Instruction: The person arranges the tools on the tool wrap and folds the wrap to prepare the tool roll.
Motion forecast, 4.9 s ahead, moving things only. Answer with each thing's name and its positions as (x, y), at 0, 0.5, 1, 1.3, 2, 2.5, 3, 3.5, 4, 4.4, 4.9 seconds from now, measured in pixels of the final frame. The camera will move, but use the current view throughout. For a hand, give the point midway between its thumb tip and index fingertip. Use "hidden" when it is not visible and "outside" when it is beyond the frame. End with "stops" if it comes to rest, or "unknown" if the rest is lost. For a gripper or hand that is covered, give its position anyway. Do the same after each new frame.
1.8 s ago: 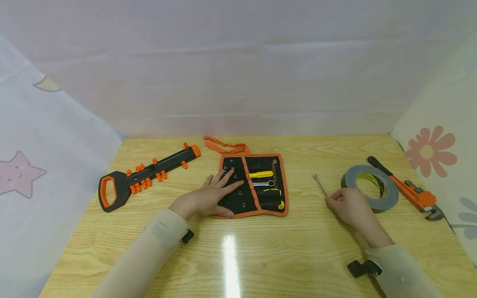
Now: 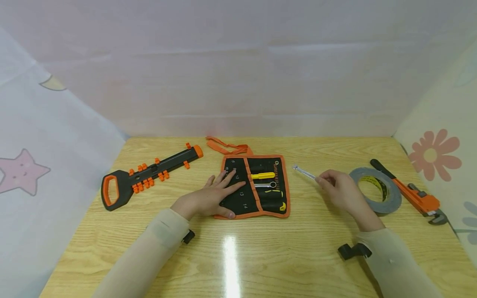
small silver combination wrench: (307, 174) (303, 170) (294, 168) (288, 167) (275, 165) (267, 165) (262, 164) (262, 163) (265, 161) (262, 161) (255, 161)
right hand: (311, 179) (307, 174) (299, 172) (293, 171) (278, 168) (270, 168) (263, 165) (262, 164) (266, 161) (267, 160) (261, 160)

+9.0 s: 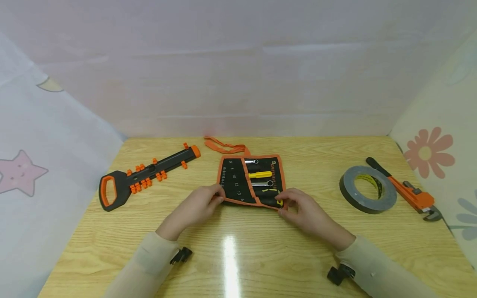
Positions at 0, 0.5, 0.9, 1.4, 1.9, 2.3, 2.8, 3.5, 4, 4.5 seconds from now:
left hand: (218, 200) (218, 192) (219, 188) (220, 183) (221, 178) (222, 177) (224, 183) (227, 180) stops
right hand: (271, 206) (272, 200) (272, 191) (269, 188) (266, 186) (266, 182) (266, 179) (266, 178) (267, 176) (267, 180)

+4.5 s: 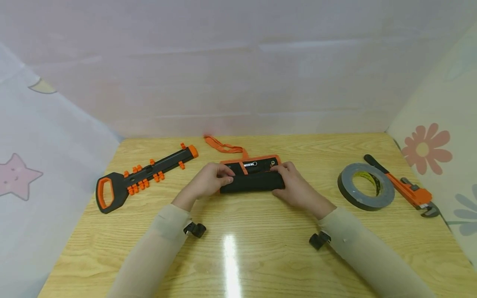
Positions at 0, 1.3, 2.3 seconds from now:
right hand: (265, 180) (263, 169) unknown

